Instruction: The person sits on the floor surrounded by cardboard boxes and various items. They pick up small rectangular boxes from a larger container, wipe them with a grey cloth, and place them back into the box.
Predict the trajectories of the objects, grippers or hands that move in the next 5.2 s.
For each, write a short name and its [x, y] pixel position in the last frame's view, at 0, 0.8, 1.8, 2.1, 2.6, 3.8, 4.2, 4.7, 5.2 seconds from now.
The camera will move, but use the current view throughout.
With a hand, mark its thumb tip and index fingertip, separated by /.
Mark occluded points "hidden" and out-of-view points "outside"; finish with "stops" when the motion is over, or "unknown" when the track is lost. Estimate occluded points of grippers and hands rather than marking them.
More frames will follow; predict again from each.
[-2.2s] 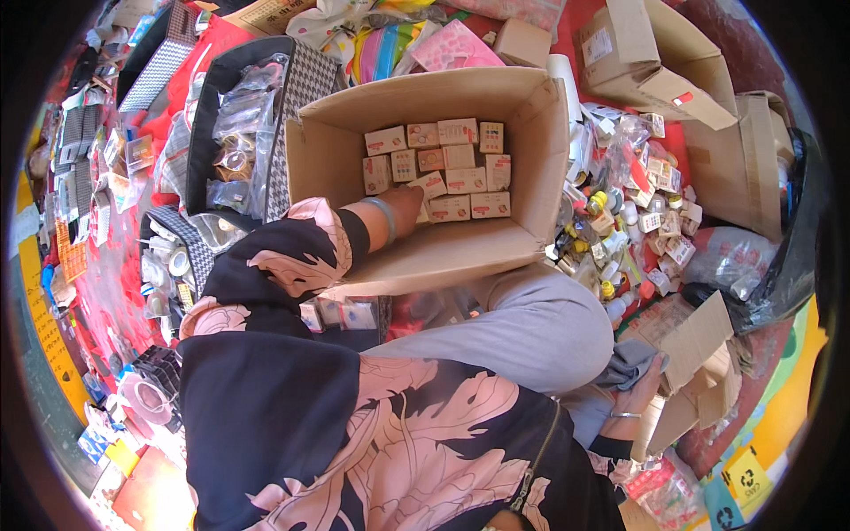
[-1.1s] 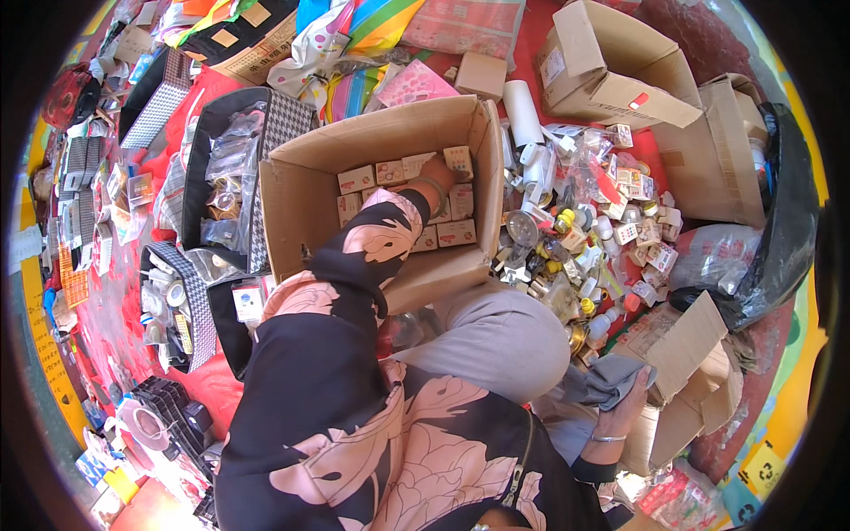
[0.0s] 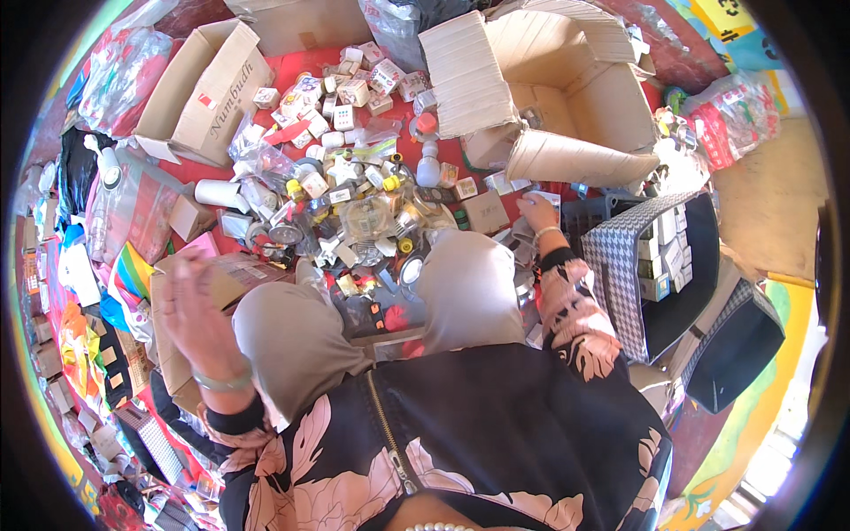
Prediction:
grey cloth: hidden hidden [413, 297] [276, 327] [353, 188] [344, 211] [414, 189] [391, 194] [359, 188]
small white and yellow box with colourful prints: hidden hidden [305, 265] [311, 264] [321, 262] [329, 233] [333, 245] [340, 241] [336, 238]
left hand: [192, 268]/[204, 259] [353, 240]/[352, 239] [238, 272]/[291, 223] [269, 255]/[293, 218] [300, 269]/[316, 210] [336, 260]/[323, 203] [346, 295]/[294, 205] [364, 279]/[305, 210] [359, 257]/[302, 203]
right hand: [520, 201]/[523, 198] [501, 193]/[515, 192] [369, 215]/[345, 195] [284, 309]/[242, 262] [372, 140]/[370, 131] [361, 184]/[357, 166] [404, 154]/[364, 132] [373, 181]/[351, 163] [373, 201]/[355, 173]

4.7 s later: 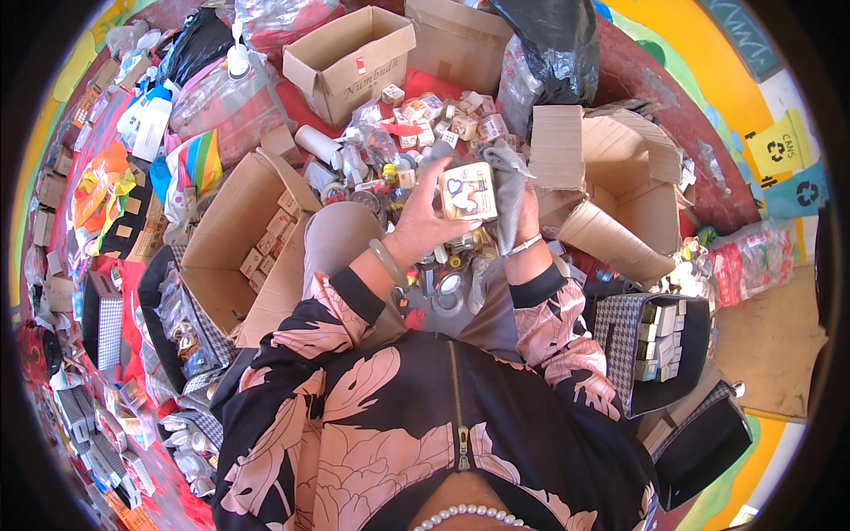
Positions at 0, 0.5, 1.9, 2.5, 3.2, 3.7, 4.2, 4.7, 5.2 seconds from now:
grey cloth: [506, 186] [492, 169] [470, 170] [491, 164] [442, 188] [505, 181] [473, 183] [497, 176] [456, 188]
small white and yellow box with colourful prints: [467, 192] [456, 195] [461, 207] [470, 213] [465, 222] [444, 177] [459, 205] [443, 175] hidden
left hand: [469, 226]/[454, 162] [464, 216]/[446, 160] [468, 231]/[456, 180] [470, 237]/[466, 168] [469, 235]/[464, 195] [436, 178]/[443, 158] [446, 187]/[463, 177] [411, 157]/[450, 157] [437, 182]/[458, 178]
right hand: [499, 172]/[490, 154] [500, 179]/[491, 161] [472, 176]/[475, 176] [481, 172]/[470, 170] [464, 188]/[456, 173] [533, 164]/[515, 157] [489, 171]/[471, 167] [531, 164]/[514, 153] [479, 187]/[486, 162]

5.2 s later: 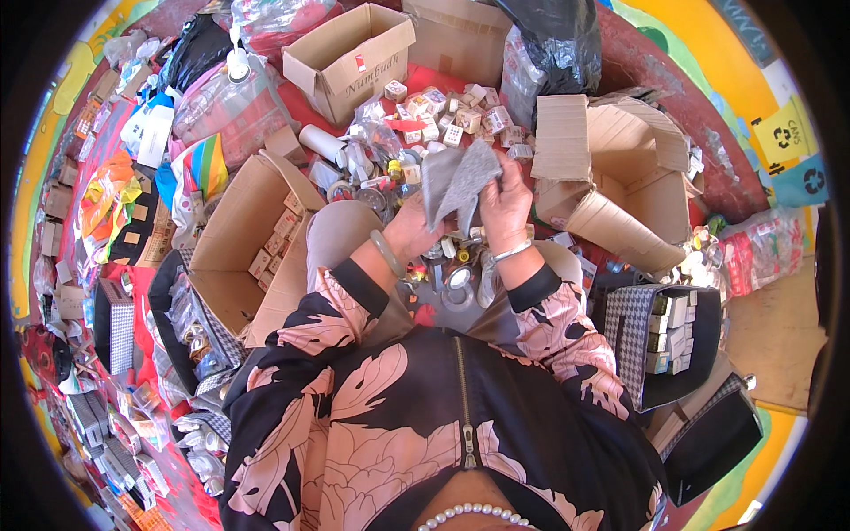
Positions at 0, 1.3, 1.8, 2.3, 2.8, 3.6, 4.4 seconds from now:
grey cloth: [458, 182] [485, 157] [453, 184] [520, 162] [516, 174] [500, 189] [506, 180]
small white and yellow box with colourful prints: hidden [469, 194] [465, 183] [461, 172] [463, 182] [457, 191] [280, 160]
left hand: [438, 177]/[460, 171] [449, 175]/[479, 186] [438, 172]/[458, 163] [466, 198]/[449, 153] [460, 200]/[448, 164] [449, 172]/[461, 170] [276, 172]/[262, 143]
right hand: [482, 180]/[487, 154] [483, 167]/[497, 145] [464, 186]/[466, 152] [540, 155]/[525, 139] [532, 156]/[528, 141] [522, 157]/[513, 153] [541, 152]/[523, 142]

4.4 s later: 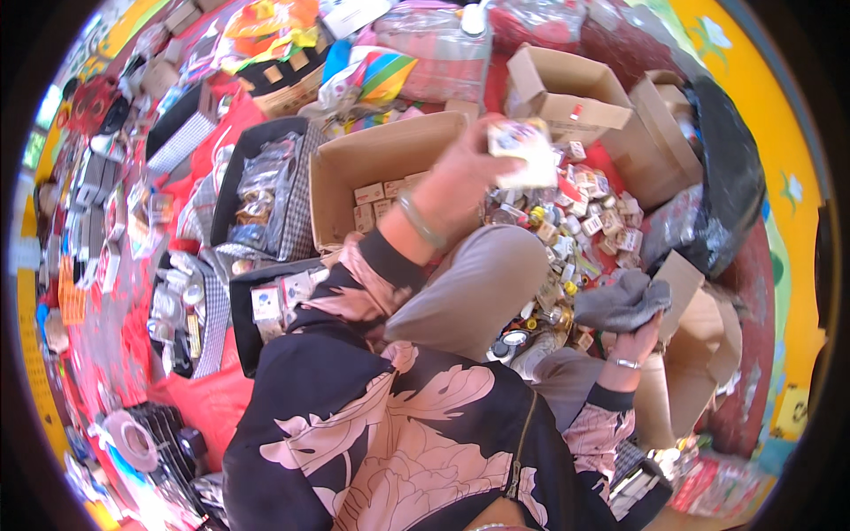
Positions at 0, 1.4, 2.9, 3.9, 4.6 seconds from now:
grey cloth: [620, 301] [592, 298] [639, 429] hidden [616, 433]
small white and yellow box with colourful prints: [522, 154] [432, 179] hidden hidden hidden
left hand: [518, 162]/[513, 124] [429, 191]/[428, 166] [412, 159]/[409, 154] [545, 257]/[554, 251] [565, 285]/[579, 274]
right hand: [660, 303]/[652, 284] [625, 285]/[614, 276] [662, 440]/[671, 424] [589, 365]/[586, 368] [649, 415]/[639, 397]

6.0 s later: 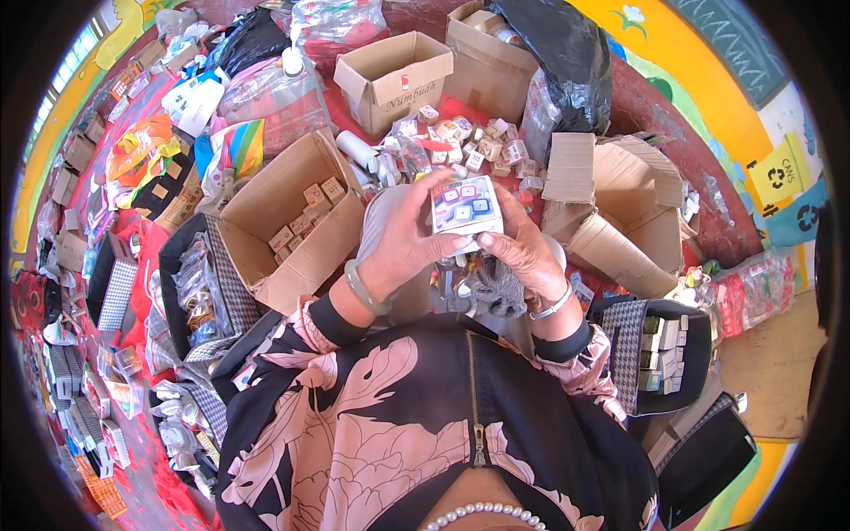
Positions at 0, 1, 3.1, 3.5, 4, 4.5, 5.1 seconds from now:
grey cloth: [499, 283] [524, 228] [477, 222] [542, 203] [507, 218] [491, 222] [513, 262]
small white box with blue LED light pictures: [466, 211] [461, 213] [457, 247] [449, 213] [455, 223] [467, 218] [451, 228]
left hand: [464, 240]/[450, 172] [471, 243]/[452, 183] [444, 215]/[473, 219] [402, 189]/[457, 186] [424, 200]/[465, 197] [468, 220]/[481, 205] [441, 238]/[451, 181]
right hand: [482, 234]/[486, 180] [496, 239]/[494, 222] [477, 212]/[480, 193] [576, 188]/[558, 159] [537, 203]/[513, 179] [495, 209]/[509, 182] [508, 245]/[505, 201]

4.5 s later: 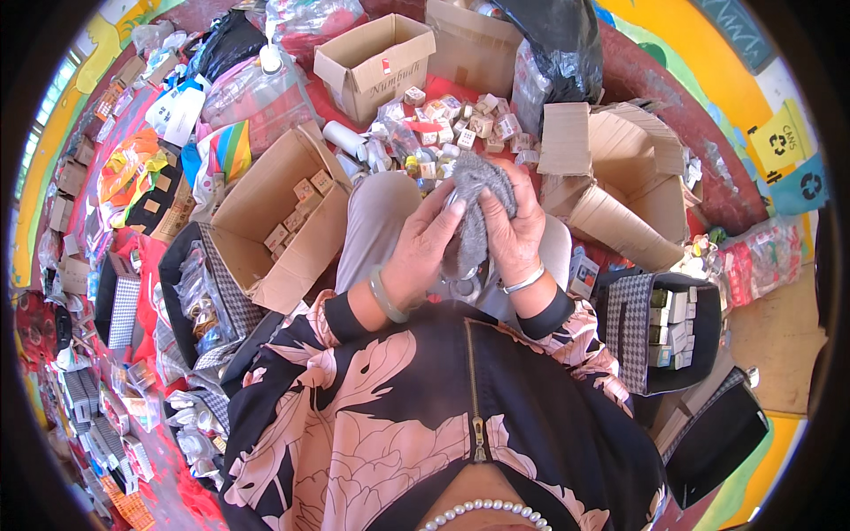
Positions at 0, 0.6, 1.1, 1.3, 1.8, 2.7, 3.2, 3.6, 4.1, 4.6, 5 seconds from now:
grey cloth: [475, 206] [503, 246] [489, 237] [493, 233] [459, 183] [481, 178] [521, 176] [474, 196] [510, 221] [556, 272] [549, 228]
small white box with blue LED light pictures: [452, 203] [432, 216] [441, 224] [446, 225] [445, 230] [431, 220] [415, 207] [430, 203] [463, 244] [454, 253] [434, 215]
left hand: [451, 205]/[466, 187] [420, 229]/[429, 166] [459, 279]/[438, 172] [458, 275]/[454, 173] [429, 210]/[449, 184] [378, 198]/[428, 179] [370, 182]/[415, 173] [404, 169]/[438, 166] [456, 244]/[486, 219] [465, 299]/[445, 205] [443, 231]/[430, 178]
right hand: [478, 192]/[491, 161] [495, 229]/[491, 182] [459, 269]/[477, 188] [469, 262]/[479, 186] [508, 202]/[496, 158] [508, 166]/[508, 153] [566, 147]/[560, 147] [502, 220]/[504, 188] [545, 181]/[533, 175] [568, 198]/[575, 208] [610, 189]/[582, 158]

